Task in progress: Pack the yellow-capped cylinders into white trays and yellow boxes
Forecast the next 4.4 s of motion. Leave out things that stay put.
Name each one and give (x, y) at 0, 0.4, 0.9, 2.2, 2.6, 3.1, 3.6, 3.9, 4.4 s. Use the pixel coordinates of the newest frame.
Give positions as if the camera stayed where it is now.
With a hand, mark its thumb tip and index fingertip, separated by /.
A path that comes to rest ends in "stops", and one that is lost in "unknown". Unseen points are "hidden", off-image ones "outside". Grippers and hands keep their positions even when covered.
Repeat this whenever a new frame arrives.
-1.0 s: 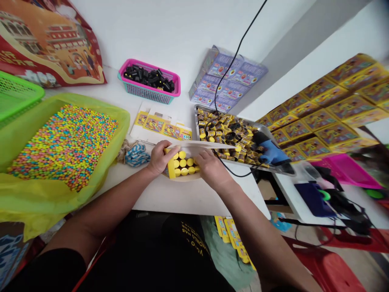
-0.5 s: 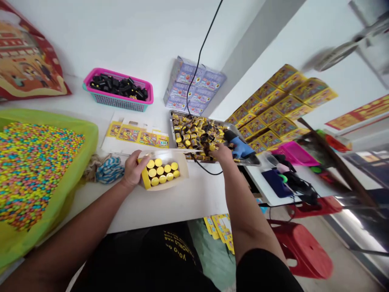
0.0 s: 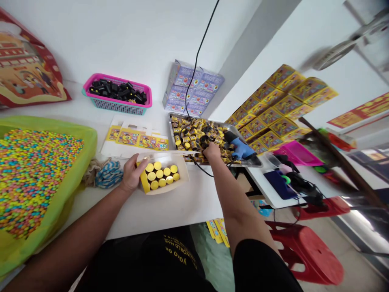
yellow cardboard box with window lid: (163, 174) (164, 174) (163, 179) (168, 183) stops
yellow-capped cylinders: hidden (220, 150) hidden (195, 174) (190, 171) (182, 167) hidden hidden hidden
left hand: (147, 159)/(146, 161) (147, 159)/(146, 162) (152, 164)/(149, 169) (146, 163)/(140, 160) (174, 179)/(174, 181) (169, 171)/(172, 174) (184, 171)/(181, 177) (210, 121)/(202, 126) unknown
right hand: (205, 152)/(207, 146) (213, 149)/(221, 144) (171, 169)/(167, 163) (194, 173)/(196, 167) (186, 172)/(185, 168) (180, 170)/(178, 168) (201, 157)/(197, 158) (194, 142)/(198, 138) (196, 148)/(196, 138)

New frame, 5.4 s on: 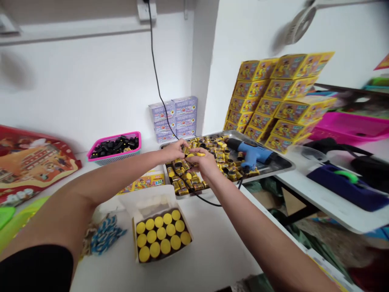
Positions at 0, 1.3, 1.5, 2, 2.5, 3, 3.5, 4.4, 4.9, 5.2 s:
yellow cardboard box with window lid: (161, 231) (161, 231) (161, 231) (161, 231) (161, 231) (145, 251) (117, 278) stops
bunch of yellow-capped cylinders: (196, 154) (152, 225) (156, 221) (153, 222) (152, 219) (151, 226) (149, 233) (157, 235) (146, 236) (150, 229)
yellow-capped cylinder: (185, 149) (142, 214) (141, 218) (144, 239) (144, 238) (144, 238) hidden hidden hidden hidden
yellow-capped cylinder: hidden hidden hidden hidden hidden (114, 261) (110, 288) stops
left hand: (183, 159)/(188, 149) (144, 228)/(147, 213) (142, 226)/(142, 218) (134, 225)/(137, 227) (135, 224)/(126, 214) (136, 223)/(133, 225) (129, 221)/(130, 224) (119, 230)/(123, 234) (146, 249)/(147, 239) (131, 245)/(130, 234)
right hand: (185, 159)/(190, 152) (135, 245)/(146, 227) (137, 232)/(151, 219) (153, 231)/(146, 220) (152, 224)/(152, 217) (147, 231)/(146, 224) (151, 242)/(146, 234) (147, 218)/(147, 219) (142, 242)/(138, 229) (143, 230)/(148, 227)

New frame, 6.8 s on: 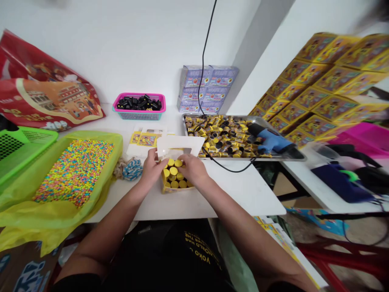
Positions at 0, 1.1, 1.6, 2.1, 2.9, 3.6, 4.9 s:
pair of yellow-capped cylinders: hidden (210, 145) (210, 144) (224, 140) (191, 179) (201, 181) hidden
right hand: (179, 167)/(177, 162) (207, 154)/(210, 145) (209, 153)/(210, 144) (214, 145)/(220, 137) (187, 185)/(187, 180) (192, 160)/(190, 171) (225, 147)/(226, 148)

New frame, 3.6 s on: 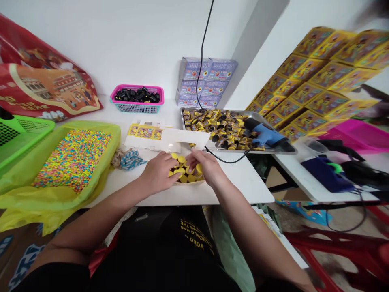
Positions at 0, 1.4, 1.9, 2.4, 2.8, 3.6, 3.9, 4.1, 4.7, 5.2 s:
yellow-capped cylinder: hidden hidden hidden hidden (219, 136) (204, 146) (201, 153) (193, 157) hidden hidden
yellow-capped cylinder: hidden hidden hidden hidden (214, 145) (194, 153) (187, 150) (181, 153) (191, 159) hidden
right hand: (189, 149)/(187, 160) (222, 139)/(223, 140) (215, 141)/(220, 139) (214, 141)/(218, 138) (222, 138)/(220, 134) (206, 147)/(209, 149) (199, 159)/(203, 155) (200, 162)/(195, 157) (196, 158)/(196, 155) (222, 142)/(221, 144)

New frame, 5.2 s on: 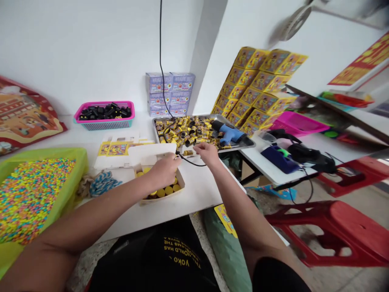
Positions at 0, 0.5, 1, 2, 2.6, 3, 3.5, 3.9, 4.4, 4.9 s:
bunch of yellow-capped cylinders: hidden hidden hidden (172, 177) (175, 179) (175, 180) (166, 175) (164, 172) (176, 172) (173, 183)
left hand: (171, 172)/(176, 170) (171, 171)/(169, 172) (147, 174)/(145, 181) (168, 183)/(169, 175) (164, 190)/(163, 184) (170, 191)/(164, 191) (166, 192)/(160, 196) (163, 189)/(162, 187) (165, 183)/(166, 182) (146, 174)/(152, 173)
right hand: (192, 149)/(193, 150) (195, 141)/(195, 136) (185, 145)/(190, 143) (179, 177)/(174, 174) (164, 174)/(168, 175) (164, 171)/(170, 174) (162, 161)/(167, 169) (163, 158)/(166, 166) (172, 174)/(177, 170) (180, 187)/(173, 180)

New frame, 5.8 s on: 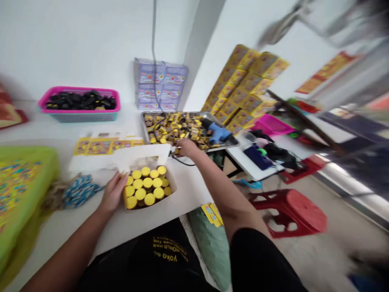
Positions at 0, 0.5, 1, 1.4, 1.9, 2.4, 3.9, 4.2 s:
yellow-capped cylinder: hidden hidden (194, 137) (159, 175) (169, 179) (167, 182) hidden hidden
yellow-capped cylinder: hidden hidden (198, 136) (173, 178) (184, 178) (177, 183) (166, 183) hidden
right hand: (180, 152)/(177, 148) (175, 143)/(172, 136) (184, 139)/(188, 136) (167, 185)/(171, 173) (179, 181)/(176, 172) (173, 187)/(170, 175) (167, 179)/(166, 172) (168, 179)/(166, 175)

